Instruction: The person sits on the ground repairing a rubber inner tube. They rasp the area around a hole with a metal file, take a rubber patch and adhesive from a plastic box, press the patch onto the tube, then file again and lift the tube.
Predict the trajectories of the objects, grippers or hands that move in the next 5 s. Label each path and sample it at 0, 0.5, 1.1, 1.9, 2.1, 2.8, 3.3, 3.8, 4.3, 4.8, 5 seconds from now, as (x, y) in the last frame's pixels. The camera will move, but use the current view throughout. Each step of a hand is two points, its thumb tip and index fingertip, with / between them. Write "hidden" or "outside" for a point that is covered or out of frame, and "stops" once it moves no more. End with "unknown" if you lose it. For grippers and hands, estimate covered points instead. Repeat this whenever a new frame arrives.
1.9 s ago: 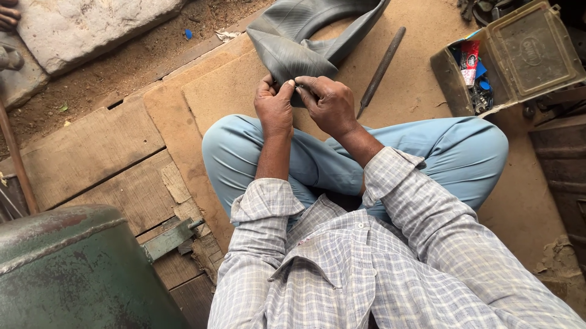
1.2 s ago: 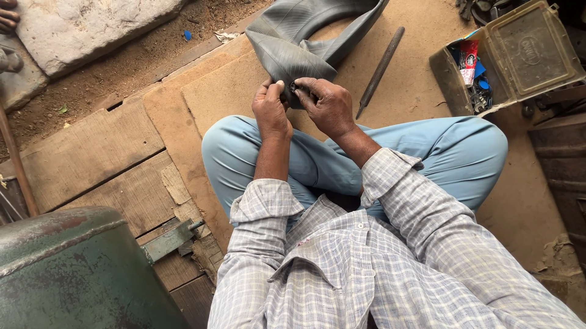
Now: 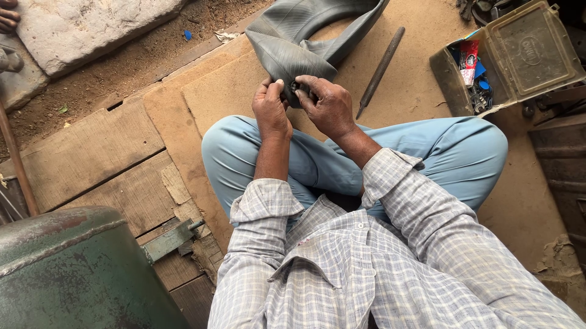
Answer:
long metal file: (382, 70) (382, 70) (382, 70) (382, 70) (385, 69) (395, 61) (308, 75) (323, 112) (321, 98) (307, 68) (317, 108)
small metal valve piece: (295, 86) (299, 89) (506, 36) hidden hidden hidden hidden hidden hidden hidden hidden
left hand: (279, 81)/(281, 74) (280, 81)/(282, 77) (278, 80)/(277, 77) (284, 79)/(285, 69) (283, 77)/(289, 74) (300, 92)/(290, 61) (299, 93)/(289, 63) (297, 93)/(295, 77) (297, 94)/(296, 76) stops
right hand: (296, 93)/(298, 80) (301, 92)/(305, 85) (512, 33)/(520, 27) (408, 69)/(414, 65) (366, 91)/(376, 93) (390, 73)/(387, 80) (337, 107)/(330, 97) (352, 150)/(346, 129) (348, 136)/(345, 115) (332, 107)/(330, 83) (342, 146)/(339, 125)

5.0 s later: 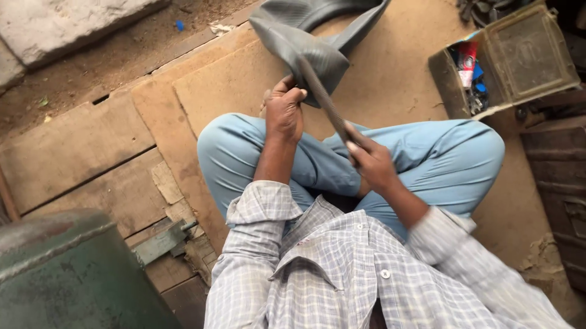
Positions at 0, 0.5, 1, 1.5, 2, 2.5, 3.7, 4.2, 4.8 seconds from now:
long metal file: (329, 106) (332, 100) (327, 85) (316, 55) (306, 45) (311, 41) (305, 42) (305, 57) (307, 57)
left hand: (303, 91)/(304, 69) (302, 91)/(304, 72) (302, 92)/(305, 76) (300, 95)/(304, 76) (302, 95)/(304, 75) (307, 103)/(312, 84) (301, 95)/(302, 84) (303, 95)/(306, 77) (305, 96)/(310, 78)
right hand: (349, 146)/(346, 125) (350, 139)/(347, 118) (345, 125)/(343, 104) (334, 96)/(331, 74) (324, 92)/(322, 72) (325, 89)/(324, 68) (320, 88)/(320, 64) (322, 100)/(321, 78) (326, 98)/(324, 76)

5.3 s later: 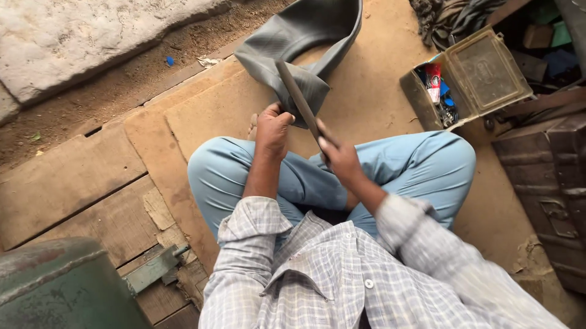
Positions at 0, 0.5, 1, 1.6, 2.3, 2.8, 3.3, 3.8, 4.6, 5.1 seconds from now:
long metal file: (303, 108) (315, 131) (313, 120) (316, 124) (299, 110) (311, 124) (303, 103) (297, 73) (305, 121) (306, 114)
left hand: (292, 119)/(296, 106) (294, 120)/(295, 101) (293, 117)/(293, 100) (293, 115)/(293, 97) (287, 112)/(288, 97) (289, 111)/(286, 93) (286, 113)/(283, 91) (286, 115)/(286, 94) (287, 116)/(288, 100) (283, 112)/(282, 98)
right hand: (321, 141)/(319, 121) (339, 164)/(334, 147) (334, 156)/(331, 137) (335, 157)/(330, 139) (318, 149)/(315, 129) (330, 161)/(328, 142) (326, 141)/(322, 121) (315, 113)/(312, 93) (329, 158)/(326, 139) (330, 150)/(326, 130)

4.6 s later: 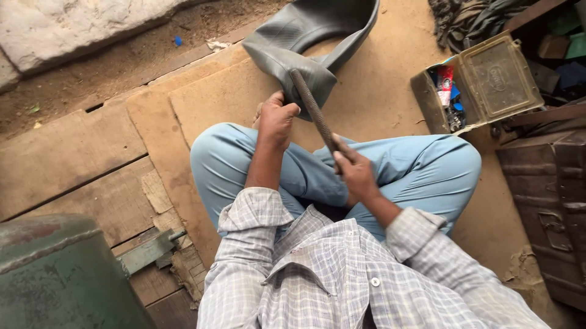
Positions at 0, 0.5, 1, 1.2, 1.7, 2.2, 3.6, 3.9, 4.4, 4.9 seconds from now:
long metal file: (316, 116) (317, 110) (309, 77) (315, 118) (320, 109) (316, 72) (311, 116) (315, 50) (301, 61) (307, 82)
right hand: (336, 155)/(335, 137) (338, 148)/(336, 127) (326, 120)/(324, 100) (331, 156)/(329, 135) (339, 148)/(338, 128) (333, 115)/(331, 93) (334, 151)/(331, 132) (326, 95)/(327, 75) (318, 101)/(318, 80) (324, 122)/(322, 100)

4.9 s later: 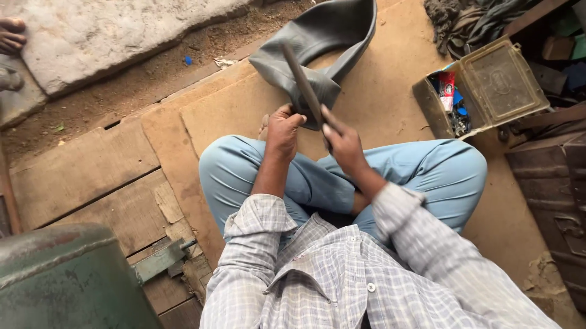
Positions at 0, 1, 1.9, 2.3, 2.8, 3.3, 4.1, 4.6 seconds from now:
long metal file: (306, 91) (324, 127) (297, 77) (314, 120) (319, 128) (311, 100) (314, 118) (317, 126)
left hand: (303, 117)/(306, 106) (301, 113)/(301, 101) (302, 111)/(304, 101) (300, 114)/(302, 98) (298, 117)/(300, 99) stops
right hand: (325, 129)/(322, 108) (344, 158)/(342, 137) (316, 119)/(314, 98) (337, 156)/(333, 138) (340, 158)/(337, 138) (333, 138)/(330, 117) (337, 152)/(333, 133) (341, 158)/(336, 140)

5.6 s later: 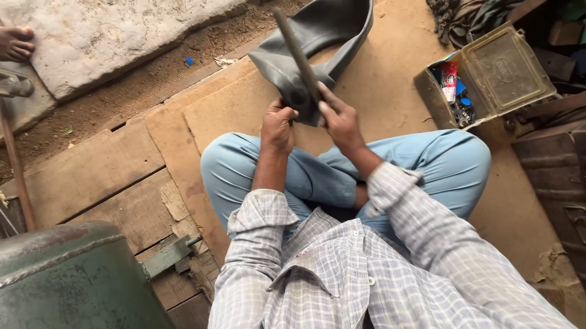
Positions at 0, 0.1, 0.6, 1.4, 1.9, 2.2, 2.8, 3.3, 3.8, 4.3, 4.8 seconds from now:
long metal file: (301, 62) (320, 102) (307, 51) (316, 118) (314, 105) (293, 59) (292, 73) (300, 86) (311, 114) (313, 116) (308, 85)
right hand: (323, 107)/(320, 86) (340, 134)/(336, 114) (326, 101)/(325, 78) (337, 149)/(334, 129) (336, 140)/(332, 120) (312, 102)/(311, 81) (314, 109)/(313, 87) (321, 126)/(318, 105) (329, 150)/(327, 129) (334, 150)/(332, 130) (327, 124)/(325, 102)

